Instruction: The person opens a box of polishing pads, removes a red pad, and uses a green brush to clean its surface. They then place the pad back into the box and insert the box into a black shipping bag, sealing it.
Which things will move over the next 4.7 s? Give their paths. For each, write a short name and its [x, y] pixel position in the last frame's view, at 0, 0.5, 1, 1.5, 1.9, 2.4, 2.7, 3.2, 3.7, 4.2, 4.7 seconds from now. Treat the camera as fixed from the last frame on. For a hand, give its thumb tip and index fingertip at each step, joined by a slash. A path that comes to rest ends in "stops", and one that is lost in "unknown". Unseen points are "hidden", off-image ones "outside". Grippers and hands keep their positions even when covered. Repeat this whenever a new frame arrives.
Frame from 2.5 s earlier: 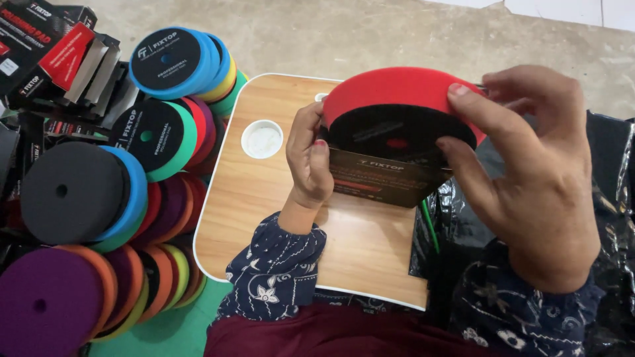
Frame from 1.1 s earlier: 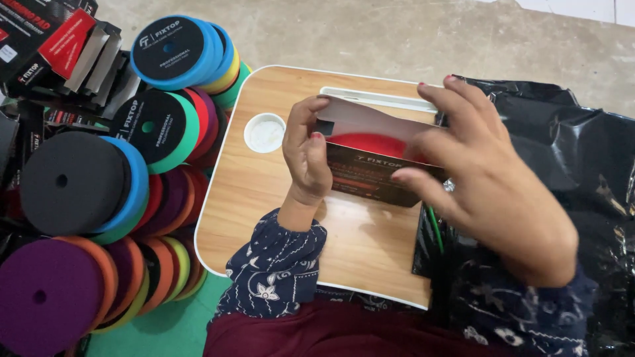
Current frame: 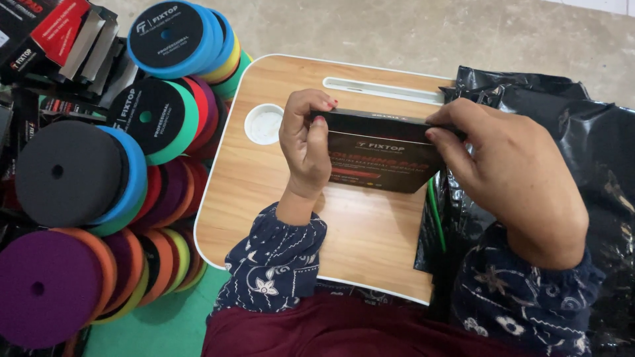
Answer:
black Fixtop polishing pad box: [381, 154] [378, 154] [373, 158] [378, 160] [375, 170] [363, 202] [385, 221] [423, 196] stops
black plastic shipping bag: [566, 203] [566, 203] [566, 203] [566, 203] [566, 203] [518, 239] [530, 229] [538, 221] [550, 220] [570, 217] [330, 194]
left hand: [317, 118]/[326, 110] [328, 115]/[325, 118] [326, 122]/[323, 119] [347, 134]/[333, 125] [344, 106]/[332, 111] [320, 128]/[321, 132] [358, 141]/[360, 128] [485, 106]/[488, 83] [509, 89]/[511, 90] [488, 69]/[504, 67] [204, 127]/[208, 113]
right hand: [437, 136]/[439, 128] [431, 135]/[437, 129] [429, 168]/[430, 146] [440, 160]/[431, 149] [432, 125]/[421, 110] [575, 126]/[569, 115] outside outside outside outside [495, 173]/[485, 162]

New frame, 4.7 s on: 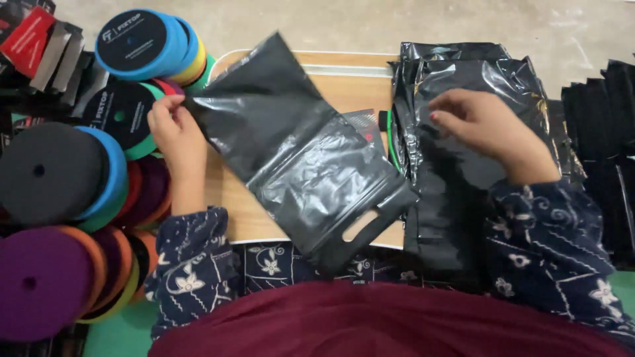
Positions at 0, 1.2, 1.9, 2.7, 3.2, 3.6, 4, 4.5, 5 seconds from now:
black Fixtop polishing pad box: [363, 129] [428, 101] [458, 104] [452, 103] [452, 103] [452, 103] [452, 103] [448, 105] [439, 117]
black plastic shipping bag: [300, 157] [297, 146] [277, 123] [277, 100] [280, 97] [264, 100] [271, 99] [269, 101] [259, 102]
left hand: [179, 114]/[181, 100] [312, 150]/[292, 119] [329, 194]/[319, 186] [315, 138]/[314, 136] [303, 131]/[297, 133] [308, 147]/[289, 138] [304, 146]/[298, 139] [301, 145]/[295, 144] [302, 144]/[295, 146]
right hand: [433, 117]/[426, 111] [476, 90]/[496, 48] [495, 101]/[519, 70] [344, 148]/[332, 130] [345, 146]/[345, 144] [346, 151]/[343, 149] [380, 118]/[385, 106] [440, 127]/[509, 81] [482, 113]/[477, 86]

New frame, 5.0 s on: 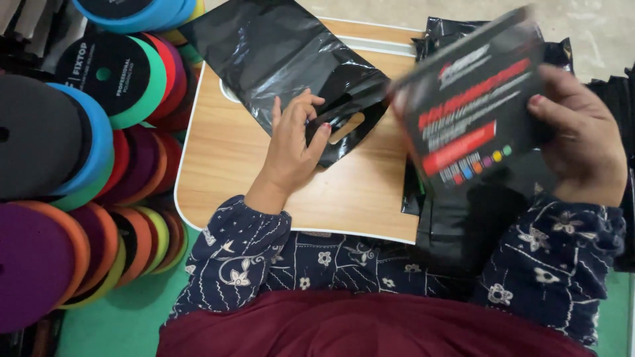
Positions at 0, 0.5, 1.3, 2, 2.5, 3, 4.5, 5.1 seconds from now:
black Fixtop polishing pad box: [472, 104] [394, 178] [374, 156] [372, 148] [370, 147] [373, 147] [382, 173] [382, 175]
black plastic shipping bag: [288, 69] [292, 68] [301, 71] [320, 65] [324, 69] [317, 74] [286, 101] [292, 100]
left hand: [323, 124]/[314, 125] [325, 123]/[314, 124] [320, 134]/[317, 125] [306, 133]/[314, 115] [294, 143]/[298, 137] [298, 154]/[304, 146] [386, 128]/[361, 122] [381, 125]/[380, 123]
right hand: [532, 103]/[526, 72] [414, 122]/[402, 126] [408, 112]/[395, 92] [403, 118]/[394, 86] [406, 119]/[398, 85] [407, 118]/[400, 86] [400, 133]/[391, 111] [398, 143]/[400, 94]

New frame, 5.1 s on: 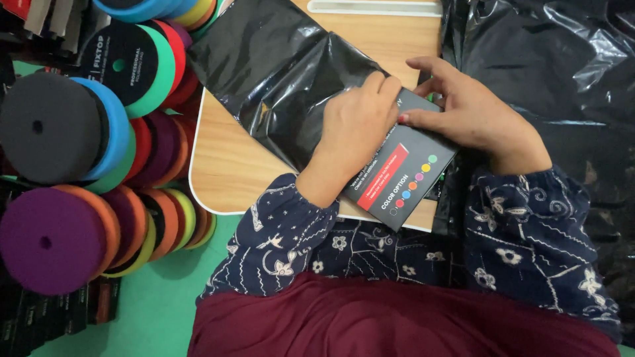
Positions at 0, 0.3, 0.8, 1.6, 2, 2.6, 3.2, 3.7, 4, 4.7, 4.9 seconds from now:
black Fixtop polishing pad box: [393, 157] [389, 160] [370, 145] [357, 136] [337, 121] hidden hidden hidden hidden hidden hidden
black plastic shipping bag: [288, 79] [289, 81] [309, 68] [300, 64] [301, 72] [298, 75] [295, 76] [297, 74] [297, 78] [299, 95] [298, 100]
left hand: [389, 101]/[385, 98] [394, 96]/[390, 100] [337, 181]/[297, 112] [329, 175]/[288, 123] [315, 160]/[289, 129] [315, 172]/[313, 145] [360, 145]/[363, 108] [341, 146]/[348, 131] [361, 147]/[360, 140] [377, 182]/[374, 172] [377, 196]/[373, 188]
right hand: [404, 121]/[409, 64] [404, 120]/[394, 70] [402, 97]/[396, 51] [392, 148]/[382, 64] [384, 123]/[383, 77] [406, 106]/[395, 80] [394, 154]/[385, 142] [375, 191]/[370, 148] [374, 190]/[368, 157] [370, 187]/[387, 189] [364, 191]/[376, 188]

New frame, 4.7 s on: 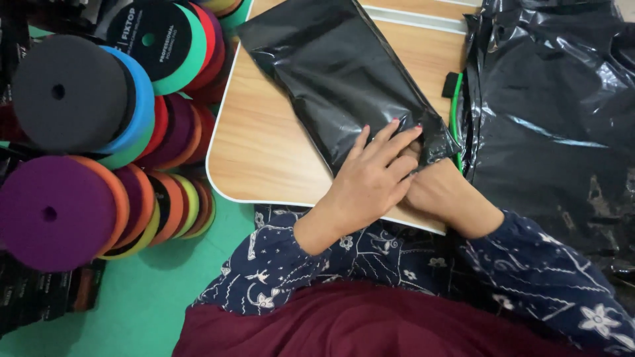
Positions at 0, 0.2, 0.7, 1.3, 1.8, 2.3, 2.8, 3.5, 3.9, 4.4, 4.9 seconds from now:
black plastic shipping bag: [339, 87] [339, 92] [332, 92] [367, 82] [365, 74] [364, 78] [360, 78] [388, 63] [375, 61] [366, 57] [363, 58]
left hand: [412, 177]/[411, 168] [415, 189]/[410, 182] [394, 176]/[380, 151] [337, 75]/[351, 33] [333, 71]/[330, 22] [331, 53]/[336, 37] [322, 60]/outside [325, 59]/[333, 26] [327, 49]/[335, 39] [315, 36]/[308, 8] [331, 51]/outside
right hand: [395, 184]/[409, 189] [389, 188]/[400, 186] [380, 217]/[372, 199] [413, 84]/[402, 71] [394, 86]/[393, 68] [410, 71]/[407, 56] [405, 77]/[402, 57] [490, 50]/[503, 7] [442, 52]/[425, 44] [415, 72]/[409, 59] [415, 69]/[410, 55]

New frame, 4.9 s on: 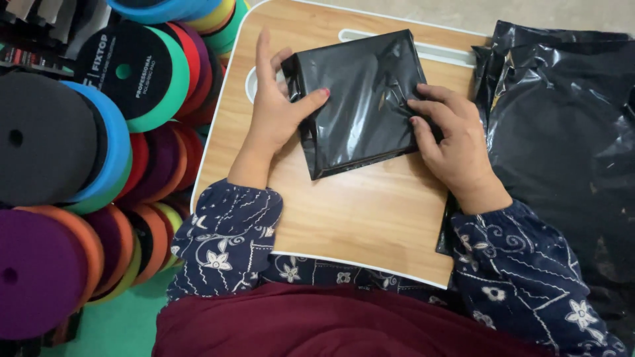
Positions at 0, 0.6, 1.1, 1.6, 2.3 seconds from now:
black plastic shipping bag: [359, 102] [375, 93] [388, 68] [378, 65] [386, 55]
left hand: [325, 93]/[263, 33] [315, 105]/[274, 22] [320, 96]/[295, 33] [324, 119]/[317, 58] [330, 110]/[292, 26]
right hand: [416, 117]/[411, 102] [409, 125]/[437, 75] [425, 111]/[488, 42] [408, 134]/[427, 72] [407, 123]/[473, 43]

